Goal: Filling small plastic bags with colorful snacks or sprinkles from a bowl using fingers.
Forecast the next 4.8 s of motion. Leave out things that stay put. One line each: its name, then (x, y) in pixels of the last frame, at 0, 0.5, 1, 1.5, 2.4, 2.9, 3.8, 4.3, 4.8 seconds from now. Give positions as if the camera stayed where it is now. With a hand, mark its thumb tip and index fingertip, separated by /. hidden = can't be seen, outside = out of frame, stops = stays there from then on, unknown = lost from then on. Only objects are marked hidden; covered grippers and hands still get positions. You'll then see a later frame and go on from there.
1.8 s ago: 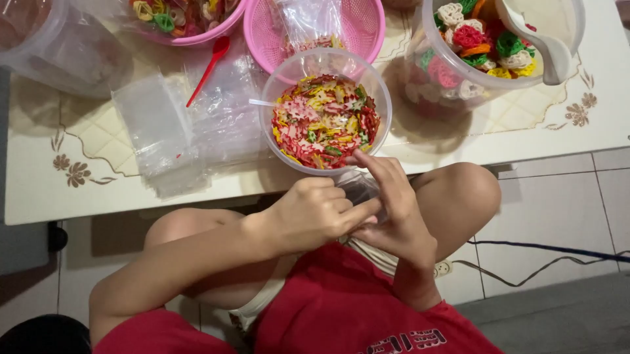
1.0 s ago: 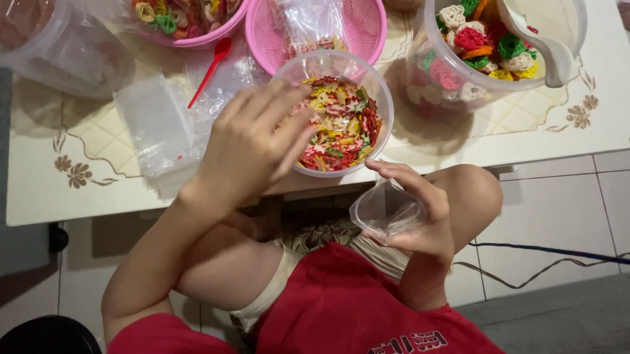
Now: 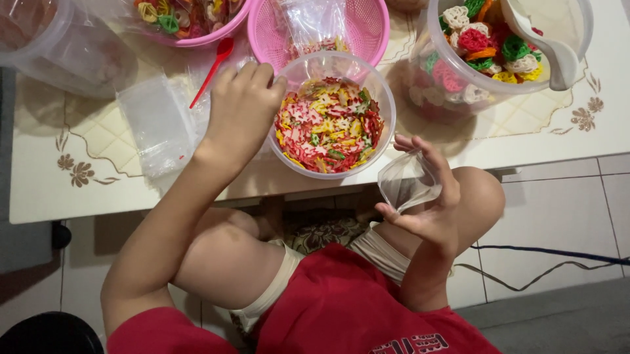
clear plastic spoon: hidden (288, 104) (290, 104) (286, 107) (294, 106) (292, 109) (299, 116) stops
left hand: (271, 88)/(273, 80) (264, 97)/(267, 88) (267, 94)/(272, 87) (271, 108)/(275, 99) (277, 105)/(282, 102) (275, 107)/(284, 105) (281, 115)/(282, 121) (273, 123)/(283, 115) (279, 108)/(294, 108)

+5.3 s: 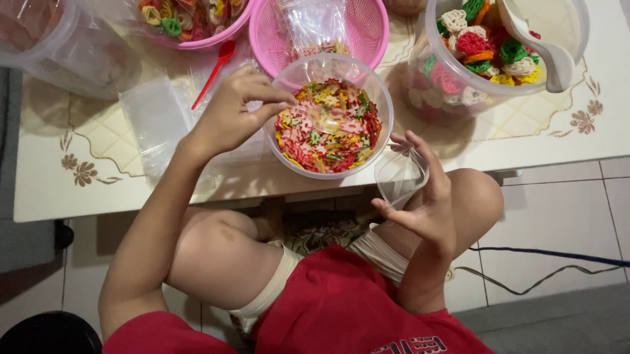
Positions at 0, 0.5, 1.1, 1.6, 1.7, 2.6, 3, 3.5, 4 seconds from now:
small clear plastic bag: (401, 175) (390, 176) stops
clear plastic spoon: (305, 110) (348, 146) (285, 108) (297, 106) (299, 106) (314, 106) (319, 105) (331, 111) (341, 138)
left hand: (286, 109)/(293, 105) (309, 145)/(330, 130) (272, 105)/(275, 81) (281, 109)/(289, 102) (279, 107)/(289, 101) (292, 102)/(304, 100) (301, 100)/(309, 99) (314, 108)/(319, 107) (299, 137)/(325, 126)
right hand: (374, 204)/(408, 135) (366, 199)/(399, 132) stops

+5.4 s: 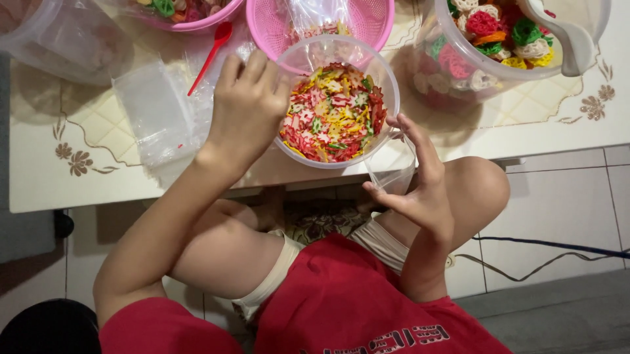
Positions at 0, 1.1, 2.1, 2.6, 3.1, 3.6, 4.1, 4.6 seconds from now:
clear plastic spoon: (297, 91) (301, 90) (312, 87) (313, 85) (355, 142) (298, 100) (293, 108) (295, 98)
left hand: (280, 78)/(279, 72) (286, 81)/(281, 75) (306, 83)/(297, 78) (304, 81)/(296, 77) (340, 135)/(334, 126) (291, 91)/(277, 78) (282, 102)/(280, 98) (280, 90)/(275, 85)

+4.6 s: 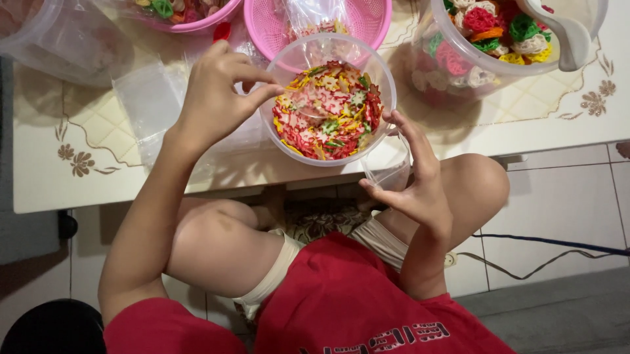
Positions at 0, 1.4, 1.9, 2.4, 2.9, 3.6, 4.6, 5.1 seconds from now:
clear plastic spoon: (293, 96) (297, 106) (305, 110) (313, 112) (308, 101) (298, 89) (324, 80) (353, 84)
left hand: (278, 89)/(273, 84) (289, 101)/(279, 95) (301, 108)/(298, 102) (310, 109)/(310, 107) (295, 98)/(291, 87) (291, 83)/(289, 71) (306, 74)/(316, 60) (340, 79)/(349, 71)

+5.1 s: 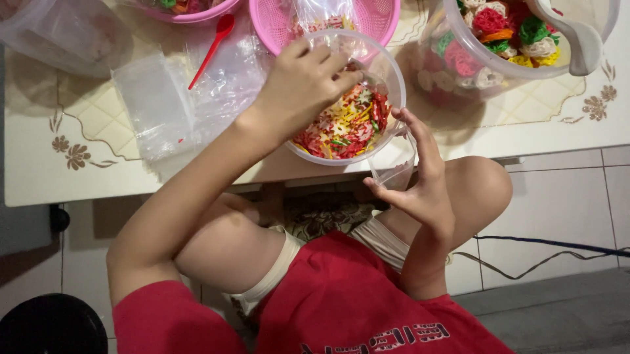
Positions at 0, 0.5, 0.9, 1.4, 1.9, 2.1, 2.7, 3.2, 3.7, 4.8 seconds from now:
clear plastic spoon: (358, 82) (309, 91) (312, 79) (312, 95) (312, 101) (310, 103) (310, 107) (317, 115) (310, 106) (385, 143)
left hand: (345, 76)/(355, 68) (292, 92)/(299, 87) (288, 80)/(298, 67) (292, 95)/(306, 87) (291, 98)/(302, 96) (288, 99)/(300, 100) (288, 103)/(300, 104) (295, 114)/(310, 112) (291, 104)/(306, 101) (360, 142)/(373, 131)
right hand: (366, 182)/(402, 111) (365, 184)/(399, 113) (365, 185)/(399, 112) (364, 183)/(397, 112) (364, 183)/(397, 112) (364, 183)/(399, 112) (364, 184)/(398, 112) (357, 183)/(398, 109) (358, 181)/(398, 108) (352, 181)/(396, 108)

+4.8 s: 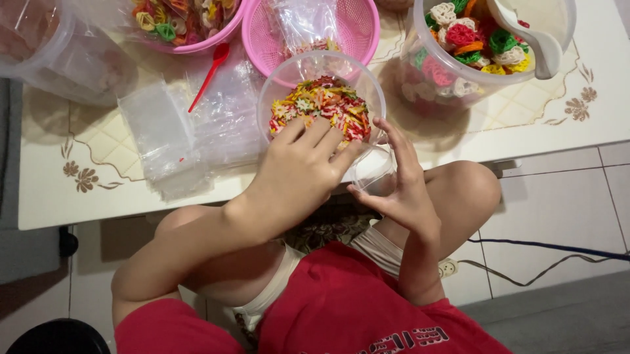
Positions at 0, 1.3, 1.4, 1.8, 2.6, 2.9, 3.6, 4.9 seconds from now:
clear plastic spoon: (368, 150) (327, 118) (327, 118) (329, 121) (326, 120) (331, 117) (345, 120) (326, 114)
left hand: (345, 150)/(357, 139) (312, 127)/(312, 127) (313, 125)/(311, 127) (319, 126)/(312, 120) (313, 122)/(311, 120) (321, 119)/(316, 116) (338, 123)/(326, 126) (314, 116)/(310, 113)

